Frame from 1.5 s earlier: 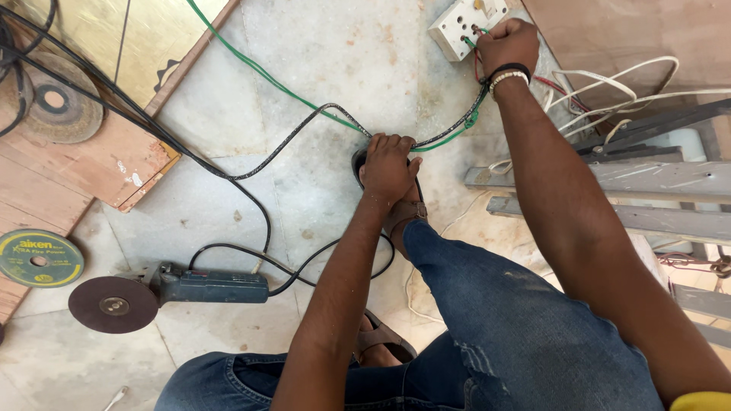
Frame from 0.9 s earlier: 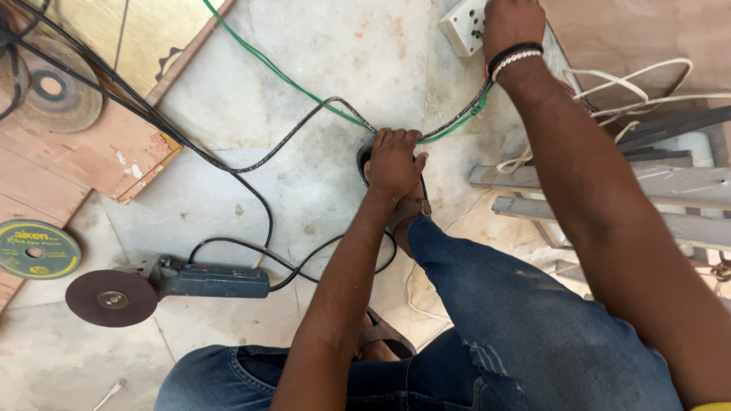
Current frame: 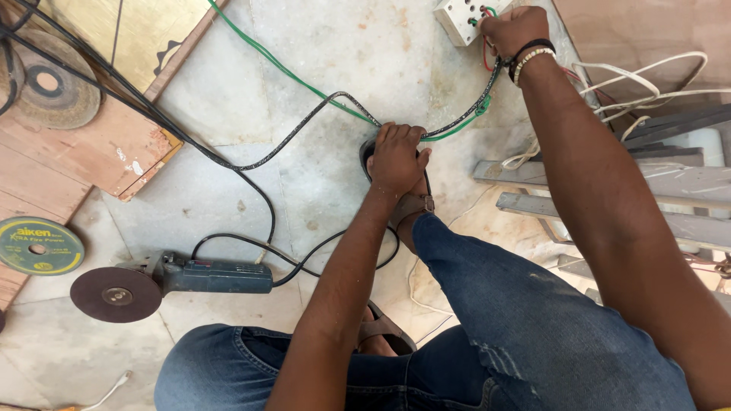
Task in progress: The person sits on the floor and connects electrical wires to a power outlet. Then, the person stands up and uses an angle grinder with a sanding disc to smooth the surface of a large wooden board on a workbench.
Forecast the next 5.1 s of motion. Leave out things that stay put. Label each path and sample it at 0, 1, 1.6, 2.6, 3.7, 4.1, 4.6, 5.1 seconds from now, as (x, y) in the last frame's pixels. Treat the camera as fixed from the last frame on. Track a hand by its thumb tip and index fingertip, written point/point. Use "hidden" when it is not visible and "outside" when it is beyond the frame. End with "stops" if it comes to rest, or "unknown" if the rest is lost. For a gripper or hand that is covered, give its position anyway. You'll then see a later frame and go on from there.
black power cord: (292, 135) (275, 132) (260, 141) (266, 138) (281, 168) (279, 170) (285, 163) (295, 168)
left hand: (429, 151)/(424, 131) (471, 85)/(442, 26) (449, 106)/(443, 66) (452, 155)/(449, 133) (444, 139)/(420, 103) (432, 133)/(412, 89) (430, 135)/(419, 82) (439, 156)/(418, 110)
right hand: (481, 22)/(493, 34) (462, 43)/(472, 60) (483, 54)/(490, 41) (450, 128)/(454, 124) (462, 118)/(462, 113) (468, 86)/(468, 100) (451, 95)/(456, 113) (455, 132)/(462, 136)

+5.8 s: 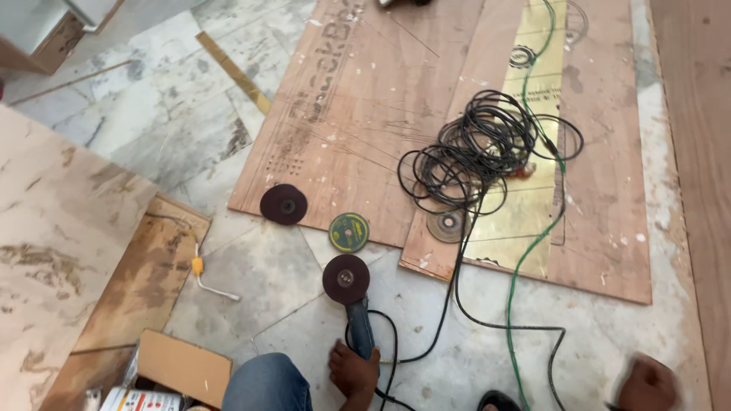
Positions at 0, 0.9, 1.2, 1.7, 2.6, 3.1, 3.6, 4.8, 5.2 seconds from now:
blue angle grinder with sanding disc: (356, 314) (451, 262) (427, 261) (419, 252) (427, 257) (393, 349) hidden hidden hidden
left hand: (375, 352)/(339, 345) (460, 317)/(462, 310) (438, 322)/(434, 317) (436, 316)/(431, 307) (370, 365)/(361, 350) outside unknown
right hand: (632, 345)/(627, 347) (469, 243)/(446, 248) (442, 243)/(415, 258) (436, 231)/(412, 246) (423, 220)/(403, 236) outside unknown

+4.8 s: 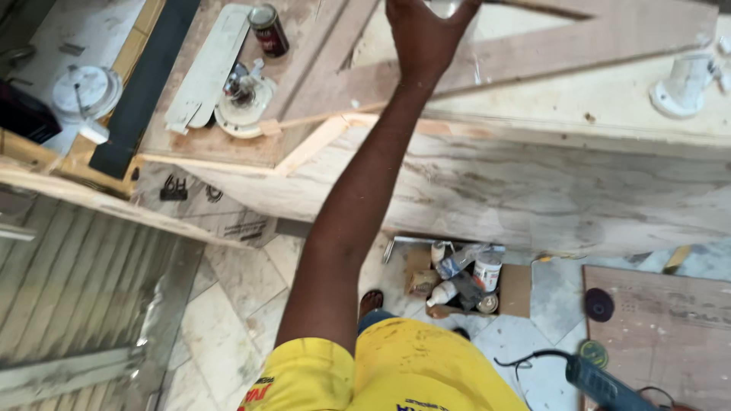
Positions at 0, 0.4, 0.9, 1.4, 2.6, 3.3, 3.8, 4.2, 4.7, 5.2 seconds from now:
blue angle grinder with sanding disc: (617, 393) outside outside (587, 404) (450, 372) (442, 410) (462, 342) (477, 377) (485, 363) (498, 353)
clear plastic bottle with blue label: (443, 7) outside outside (431, 223) (365, 26) (306, 16) stops
triangular plywood frame: (480, 51) (480, 51) (480, 51) (480, 51) (480, 51) (480, 51) (480, 51) (423, 74) (418, 68) (418, 68)
left hand: outside (480, 8)/outside (481, 9)/outside (429, 265)/(427, 217) (372, 61)/(357, 34) (287, 99)/(310, 119) (271, 137)/(290, 141) (288, 142)/(305, 147) (318, 227)/(335, 229) (446, 371)/(465, 342)
right hand: (622, 350)/(605, 338) outside/(633, 401) outside outside/(609, 391) (478, 377)/(483, 362) outside (478, 349)/(482, 337) (496, 382)/(496, 370) (496, 368)/(502, 354) (498, 358)/(506, 344)

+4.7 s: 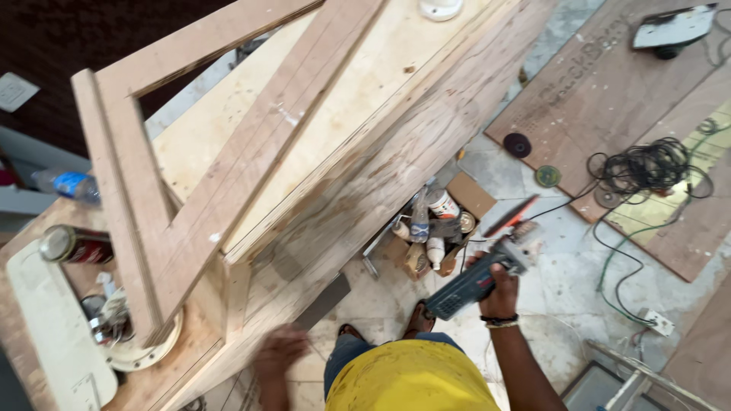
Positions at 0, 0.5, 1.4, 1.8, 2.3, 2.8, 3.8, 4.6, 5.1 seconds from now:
blue angle grinder with sanding disc: (485, 272) (485, 257) (563, 197) (571, 139) (552, 128) (579, 16) (565, 12) (541, 17) (542, 20)
left hand: (280, 323)/(295, 308) (473, 309)/(461, 275) (569, 96)/(543, 46) (563, 175)/(536, 135) (533, 175)/(520, 146) (567, 71)/(544, 49) (555, 59)/(529, 42) (540, 74)/(513, 57) (540, 81)/(512, 63)
right hand: (494, 267)/(487, 252) (489, 261)/(482, 245) (579, 186)/(561, 176) (577, 141)/(561, 132) (567, 121)/(542, 121) (586, 7)/(571, 14) (565, 3)/(551, 13) (542, 12)/(531, 19) (543, 15)/(532, 23)

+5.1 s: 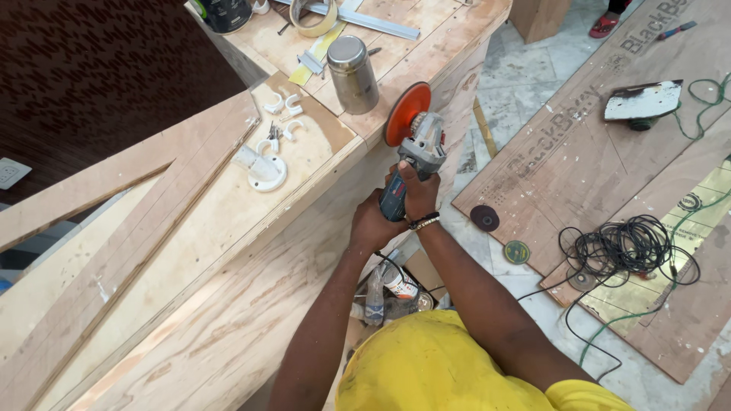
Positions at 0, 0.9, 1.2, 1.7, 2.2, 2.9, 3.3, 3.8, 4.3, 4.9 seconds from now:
blue angle grinder with sanding disc: (409, 162) (390, 175) (390, 179) (383, 200) (361, 186) (356, 205) (410, 322) outside outside outside
left hand: (412, 223)/(389, 199) (406, 239)/(378, 217) (406, 243)/(380, 223) (395, 264)/(369, 244) (371, 251)/(346, 231) (369, 270)/(347, 248) (397, 390)/(395, 364) outside unknown
right hand: (403, 163)/(402, 163) (376, 191)/(383, 182) (374, 197)/(380, 189) (369, 212)/(374, 206) (345, 202)/(351, 196) (342, 221)/(349, 213) (404, 321)/(402, 314) outside/(431, 406) outside/(460, 405) outside

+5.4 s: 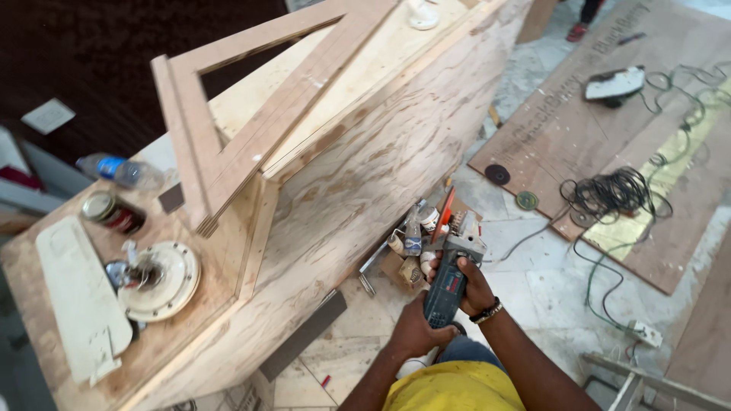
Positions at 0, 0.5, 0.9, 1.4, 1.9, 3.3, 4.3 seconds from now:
blue angle grinder with sanding disc: (453, 265) (471, 178) (482, 70) (453, 69) (414, 101) (453, 68) (367, 152)
left hand: (454, 329)/(438, 302) (472, 227)/(451, 203) (477, 123)/(453, 106) (448, 120)/(430, 106) (409, 154)/(391, 137) (450, 117)/(431, 103) (364, 205)/(348, 186)
right hand: (463, 257)/(439, 255) (477, 172)/(462, 173) (487, 65)/(472, 74) (454, 65)/(444, 73) (412, 98)/(405, 105) (452, 65)/(444, 73) (362, 157)/(362, 155)

